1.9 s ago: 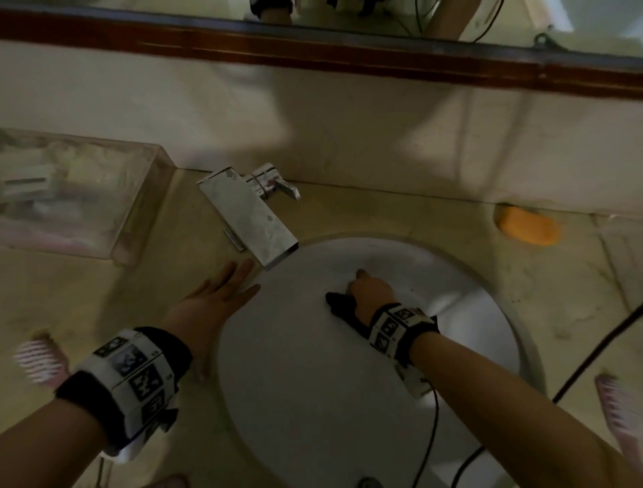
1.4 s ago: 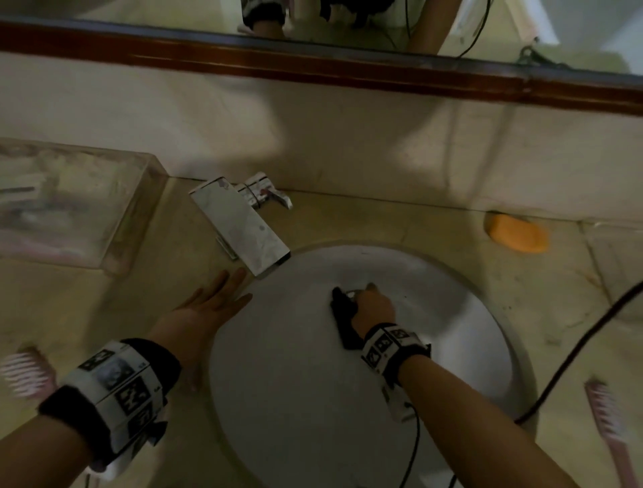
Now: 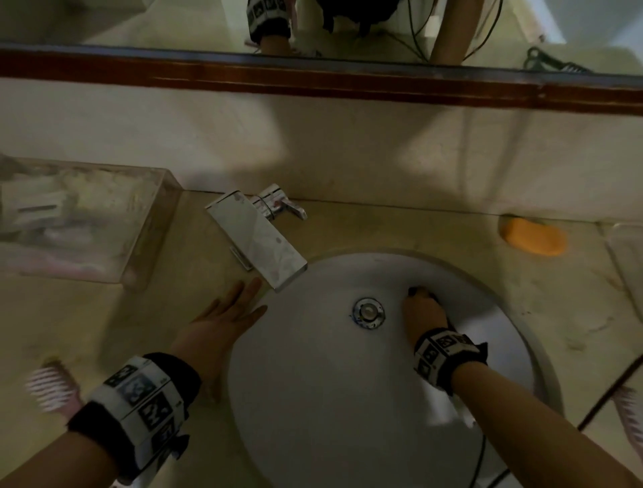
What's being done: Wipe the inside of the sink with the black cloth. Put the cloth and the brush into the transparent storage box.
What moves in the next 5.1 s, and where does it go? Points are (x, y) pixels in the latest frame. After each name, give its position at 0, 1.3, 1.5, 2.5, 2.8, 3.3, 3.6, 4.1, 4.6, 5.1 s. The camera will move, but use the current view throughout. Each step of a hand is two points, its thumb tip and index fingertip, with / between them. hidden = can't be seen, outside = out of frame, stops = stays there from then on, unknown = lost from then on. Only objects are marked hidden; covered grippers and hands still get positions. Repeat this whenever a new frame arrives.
black cloth: (420, 294) (349, 327) (372, 338) outside outside outside outside outside outside outside
left hand: (233, 388)/(268, 299) (250, 372)/(270, 300) (297, 372)/(294, 303) outside outside outside outside outside outside outside/(640, 400)
right hand: (413, 307)/(414, 300) (342, 309)/(361, 330) (389, 326)/(373, 313) outside outside outside outside outside outside outside

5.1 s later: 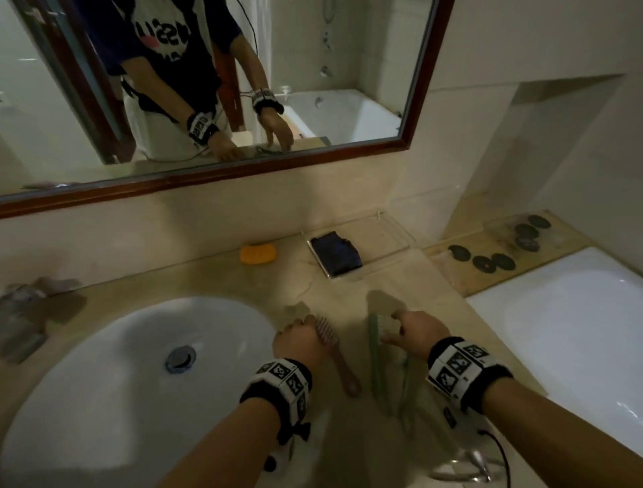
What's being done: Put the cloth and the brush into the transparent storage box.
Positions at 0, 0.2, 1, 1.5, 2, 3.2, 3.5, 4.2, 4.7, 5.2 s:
pink brush: (337, 354) (337, 354) (322, 336) (313, 324) (305, 305) (351, 236) (353, 241) (359, 243) stops
light green brush: (377, 357) (377, 357) (355, 336) (347, 336) (342, 298) (371, 233) (368, 237) stops
left hand: (330, 336)/(312, 319) (347, 354)/(320, 323) (330, 342)/(320, 316) (311, 331)/(311, 306) (309, 305)/(304, 279) (349, 222)/(338, 211) (351, 227)/(340, 220) (368, 254)/(342, 224) (349, 233)/(346, 217) (344, 301)/(348, 281)
right hand: (381, 332)/(393, 316) (381, 342)/(394, 326) (366, 339)/(368, 316) (355, 333)/(357, 322) (344, 303)/(351, 303) (366, 220)/(372, 219) (360, 224)/(367, 223) (364, 231)/(371, 227) (377, 225)/(380, 220) (406, 309)/(413, 301)

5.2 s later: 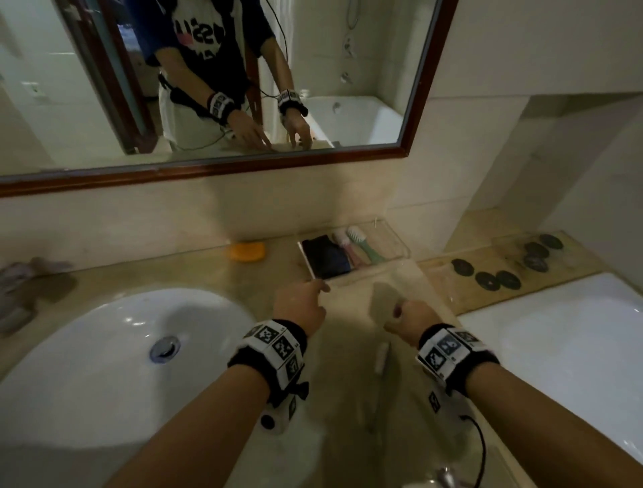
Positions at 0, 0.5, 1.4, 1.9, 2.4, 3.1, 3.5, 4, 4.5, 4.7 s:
dark green brush: (380, 382) (373, 375) (85, 418) (23, 454) (42, 438) (310, 300) (389, 232) (381, 234) stops
pink brush: hidden outside outside outside outside (253, 308) (331, 254) (356, 252) (356, 256) (353, 248)
left hand: (319, 305)/(327, 285) (274, 372)/(282, 345) outside outside outside (210, 334)/(224, 318) (323, 248)/(330, 234) (333, 255)/(345, 244) (350, 247)/(359, 246) (343, 268)/(352, 261)
right hand: (385, 319)/(394, 312) (372, 370)/(380, 350) (128, 385)/(135, 372) (75, 419)/(74, 406) (89, 409)/(92, 394) (310, 297)/(305, 289) (385, 233)/(381, 229) (379, 229)/(377, 223) (381, 230)/(379, 224) (386, 230)/(381, 227)

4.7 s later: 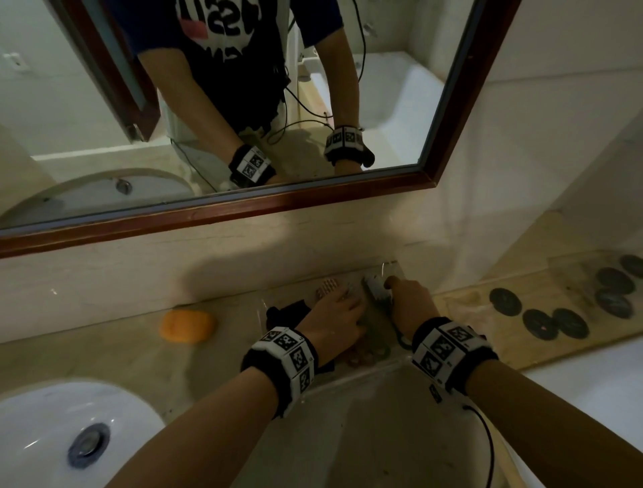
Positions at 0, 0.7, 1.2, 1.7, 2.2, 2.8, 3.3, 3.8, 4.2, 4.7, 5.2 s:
pink brush: outside outside outside outside outside outside outside outside outside (82, 467) (328, 299)
left hand: (324, 357)/(338, 348) (306, 321)/(327, 298) (60, 487)/(106, 435) outside outside outside outside outside outside (75, 482)/(80, 420) (201, 338)/(207, 311)
right hand: (395, 296)/(389, 285) (390, 298)/(391, 285) (200, 411)/(240, 406) outside outside outside outside outside outside outside (318, 320)/(333, 311)

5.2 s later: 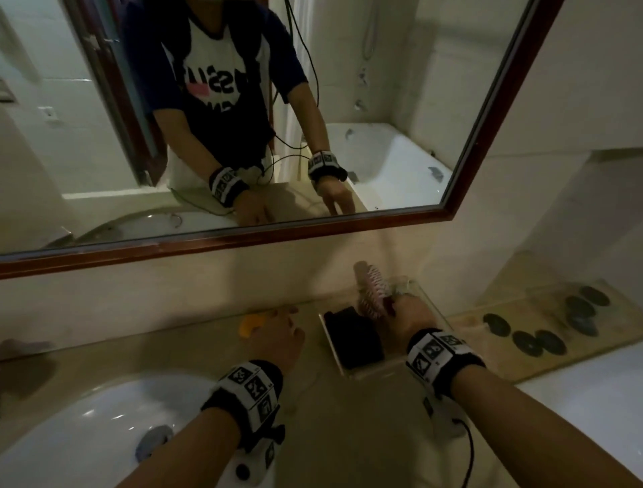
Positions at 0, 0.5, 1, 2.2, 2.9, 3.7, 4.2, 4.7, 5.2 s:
pink brush: (383, 297) (402, 295) (403, 299) (398, 299) stops
orange soap bar: (252, 325) (252, 325) (252, 325) (252, 325) (264, 325) (297, 317) (329, 291) (339, 292) (340, 290)
left hand: (297, 321)/(296, 305) (298, 327)/(300, 319) (301, 334)/(305, 325) (334, 366)/(323, 340) (265, 335)/(257, 311) (298, 328)/(294, 296) (321, 306)/(314, 270) (346, 353)/(338, 362) (357, 348)/(339, 313)
right hand: (379, 311)/(386, 307) (404, 301)/(406, 300) (407, 302)/(410, 297) (415, 313)/(421, 308) (338, 305)/(335, 297) (307, 329)/(301, 292) (333, 303)/(333, 277) (343, 298)/(341, 275) (340, 298)/(342, 276)

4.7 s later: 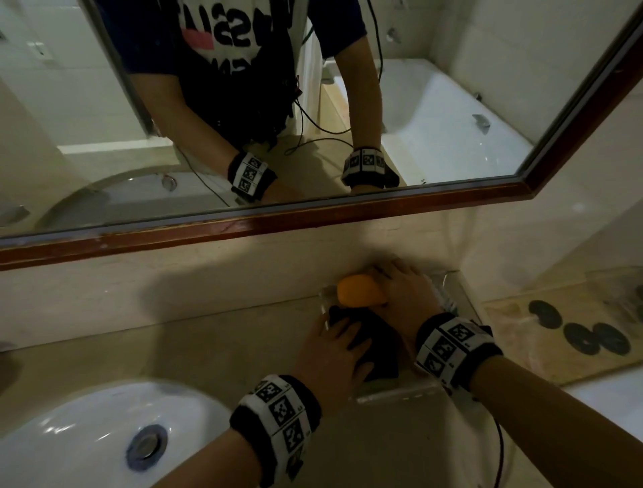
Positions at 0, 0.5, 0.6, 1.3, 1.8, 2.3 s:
black cloth: (372, 344) (371, 344) (374, 346) (362, 355) stops
orange soap bar: (361, 291) (361, 288) (362, 289) (344, 303) stops
left hand: (366, 377)/(356, 380) (382, 376)/(360, 315) (383, 371)/(363, 319) (345, 349)/(338, 313) (371, 388)/(330, 304) (360, 381)/(328, 300)
right hand: (366, 300)/(364, 267) (362, 300)/(365, 268) (362, 302)/(366, 268) (357, 306)/(350, 285) (366, 299)/(359, 294) (367, 295)/(362, 292)

